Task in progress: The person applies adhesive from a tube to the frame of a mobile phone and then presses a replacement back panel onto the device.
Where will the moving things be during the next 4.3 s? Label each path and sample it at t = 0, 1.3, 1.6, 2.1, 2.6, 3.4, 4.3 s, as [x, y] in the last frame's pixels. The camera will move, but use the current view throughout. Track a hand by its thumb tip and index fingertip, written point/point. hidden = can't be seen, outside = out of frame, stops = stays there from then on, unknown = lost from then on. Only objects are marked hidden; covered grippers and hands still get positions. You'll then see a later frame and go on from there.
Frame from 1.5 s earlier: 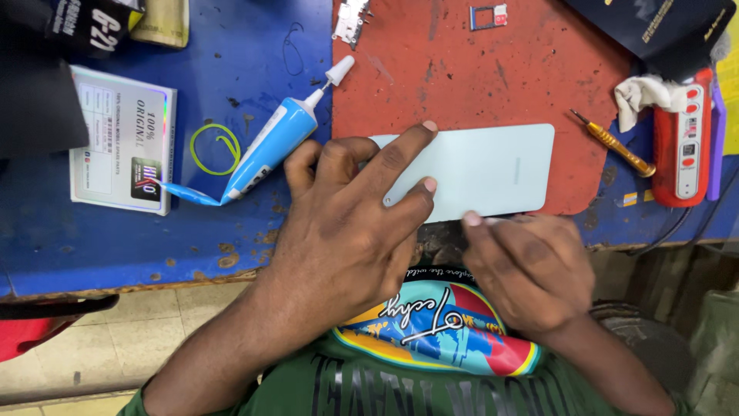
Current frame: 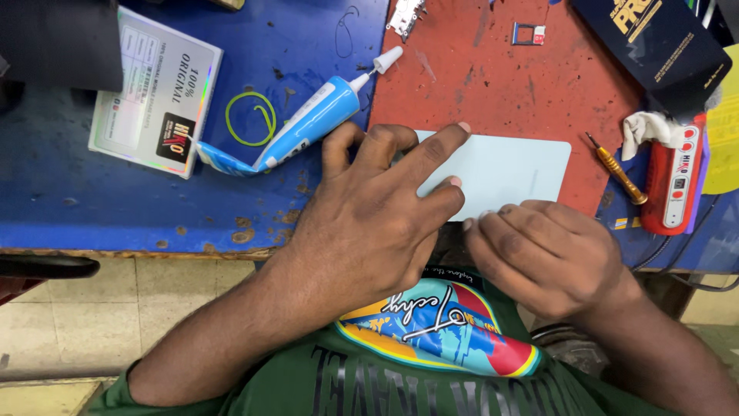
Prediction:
left hand: [439, 219]/[444, 199] [434, 220]/[442, 200] [433, 220]/[442, 199] [432, 219]/[446, 197] [437, 223]/[455, 196] [521, 212]/[518, 194] [528, 209]/[525, 189]
right hand: [484, 240]/[470, 223] [480, 238]/[465, 226] [482, 240]/[468, 227] [479, 241]/[471, 227] [527, 222]/[542, 188] [533, 215]/[557, 184] [536, 215]/[554, 182]

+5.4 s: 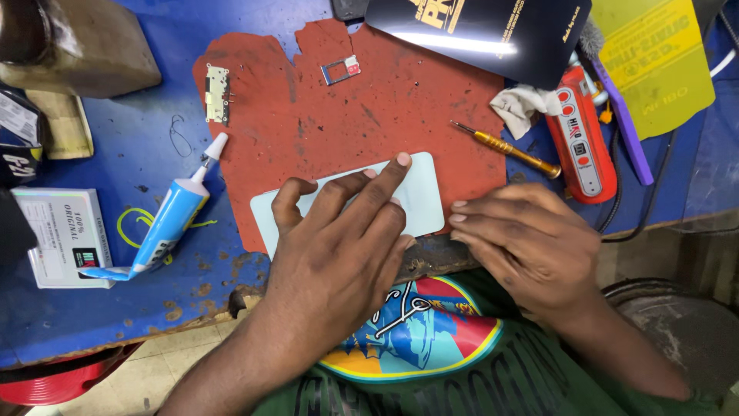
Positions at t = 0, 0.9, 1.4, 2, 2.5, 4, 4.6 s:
light blue smartphone: [346, 208] [362, 222] [339, 226] [323, 232] [315, 234] [352, 218] [354, 215]
left hand: [401, 240]/[391, 226] [372, 258]/[358, 241] [315, 276]/[293, 254] [260, 286]/[242, 236] [264, 287]/[245, 226] [306, 310]/[316, 265] [380, 290]/[393, 243]
right hand: [458, 236]/[461, 217] [425, 262]/[414, 237] [369, 280]/[349, 252] [327, 288]/[319, 262] [316, 288]/[314, 259] [418, 257]/[407, 235] [431, 255]/[420, 227]

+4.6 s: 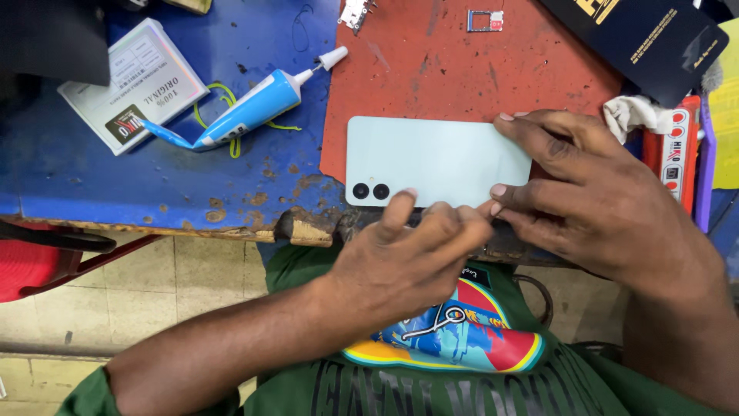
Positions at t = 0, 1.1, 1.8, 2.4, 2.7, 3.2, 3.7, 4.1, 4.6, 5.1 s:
light blue smartphone: [439, 163] [439, 160] [469, 162] [483, 139] [464, 151] [466, 146] [624, 146] [562, 141] [483, 164] [467, 161]
phone display panel with silver backing: hidden hidden hidden [479, 145] [464, 151] [471, 149] [596, 159] [699, 167] [692, 168] [638, 165]
left hand: [444, 245]/[480, 196] [373, 245]/[421, 198] [409, 205]/[437, 134] [457, 154]/[451, 82] [447, 120]/[443, 83] [448, 200]/[515, 113] [593, 267]/outside [610, 271]/[661, 10] [440, 219]/[400, 76] [402, 214]/[410, 110]
right hand: [505, 222]/[505, 189] [508, 222]/[506, 189] [496, 206]/[498, 164] [513, 191]/[511, 169] [485, 208]/[502, 144] [498, 228]/[563, 100] [507, 200]/[547, 118] [579, 219]/[710, 109] [653, 217]/outside [700, 207]/outside

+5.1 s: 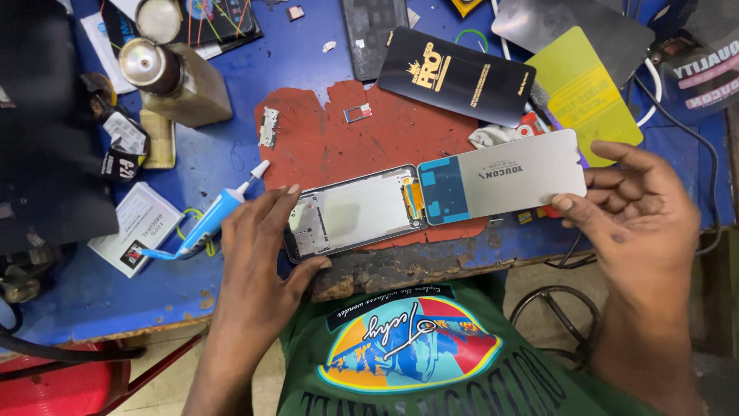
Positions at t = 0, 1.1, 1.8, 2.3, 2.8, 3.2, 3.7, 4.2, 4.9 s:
blue adhesive tube: [210, 222] [340, 359] [400, 251] [399, 247] [397, 200] [366, 211] [368, 211] [374, 213] [394, 208]
white tube cap: [260, 169] hidden [308, 275] [303, 277] hidden hidden hidden hidden hidden
left hand: [326, 266]/[293, 191] [261, 406]/[299, 394] [287, 313]/[292, 273] [297, 289]/[281, 269] [299, 285]/[295, 272] [312, 271]/[312, 257] [313, 270]/[313, 256] [312, 268]/[313, 253] [320, 264]/[312, 252]
right hand: [564, 195]/[598, 150] [393, 288]/[348, 304] [395, 277]/[409, 250] [395, 274]/[383, 235] [373, 224]/[377, 189] [338, 230]/[333, 204] [339, 227]/[334, 201] [353, 223]/[345, 202] [372, 213]/[368, 195]

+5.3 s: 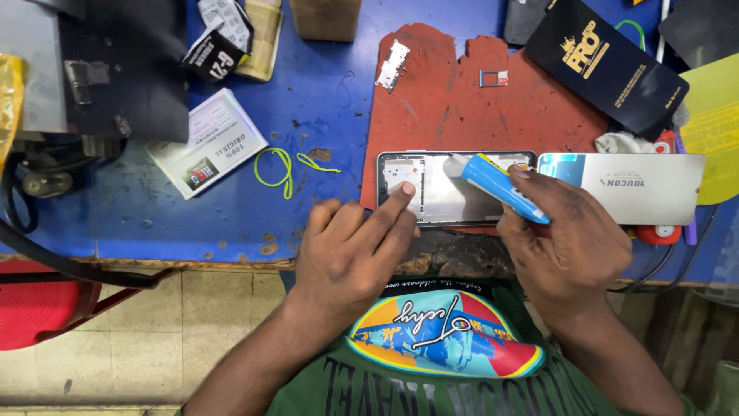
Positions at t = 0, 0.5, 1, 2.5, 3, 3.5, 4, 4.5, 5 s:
blue adhesive tube: [503, 188] [540, 188] [572, 189] [451, 186] [441, 184] [441, 189] [442, 190] [442, 197] [444, 203]
left hand: [406, 230]/[404, 214] [409, 232]/[407, 213] [408, 232]/[408, 213] [384, 237]/[385, 216] [380, 229]/[383, 210] stops
right hand: [508, 191]/[521, 171] [547, 195]/[563, 174] [580, 191]/[599, 175] [446, 197]/[472, 168] [436, 195]/[459, 167] [437, 199]/[456, 174] [439, 202]/[457, 174] [436, 208]/[457, 182] [439, 212]/[458, 187]

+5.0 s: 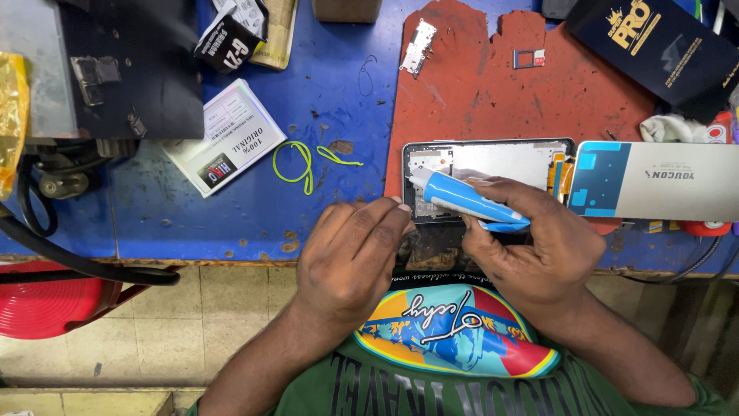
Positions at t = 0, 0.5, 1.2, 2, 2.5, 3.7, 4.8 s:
light blue smartphone: [488, 180] [487, 181] [486, 181] [486, 181] [483, 178] [481, 180] [473, 184]
blue adhesive tube: [471, 201] [475, 204] [470, 214] [466, 223] [463, 226] [474, 212] [521, 215]
left hand: [401, 225]/[403, 208] [395, 228]/[400, 210] [371, 214]/[368, 196] [371, 213]/[365, 194] [414, 225]/[413, 211] [412, 207]/[424, 188] [409, 209]/[406, 205]
right hand: [465, 210]/[489, 184] [469, 214]/[492, 188] [464, 223]/[488, 200] [461, 234]/[484, 207] [461, 239]/[482, 208] [490, 234]/[485, 192] [548, 237]/[532, 195]

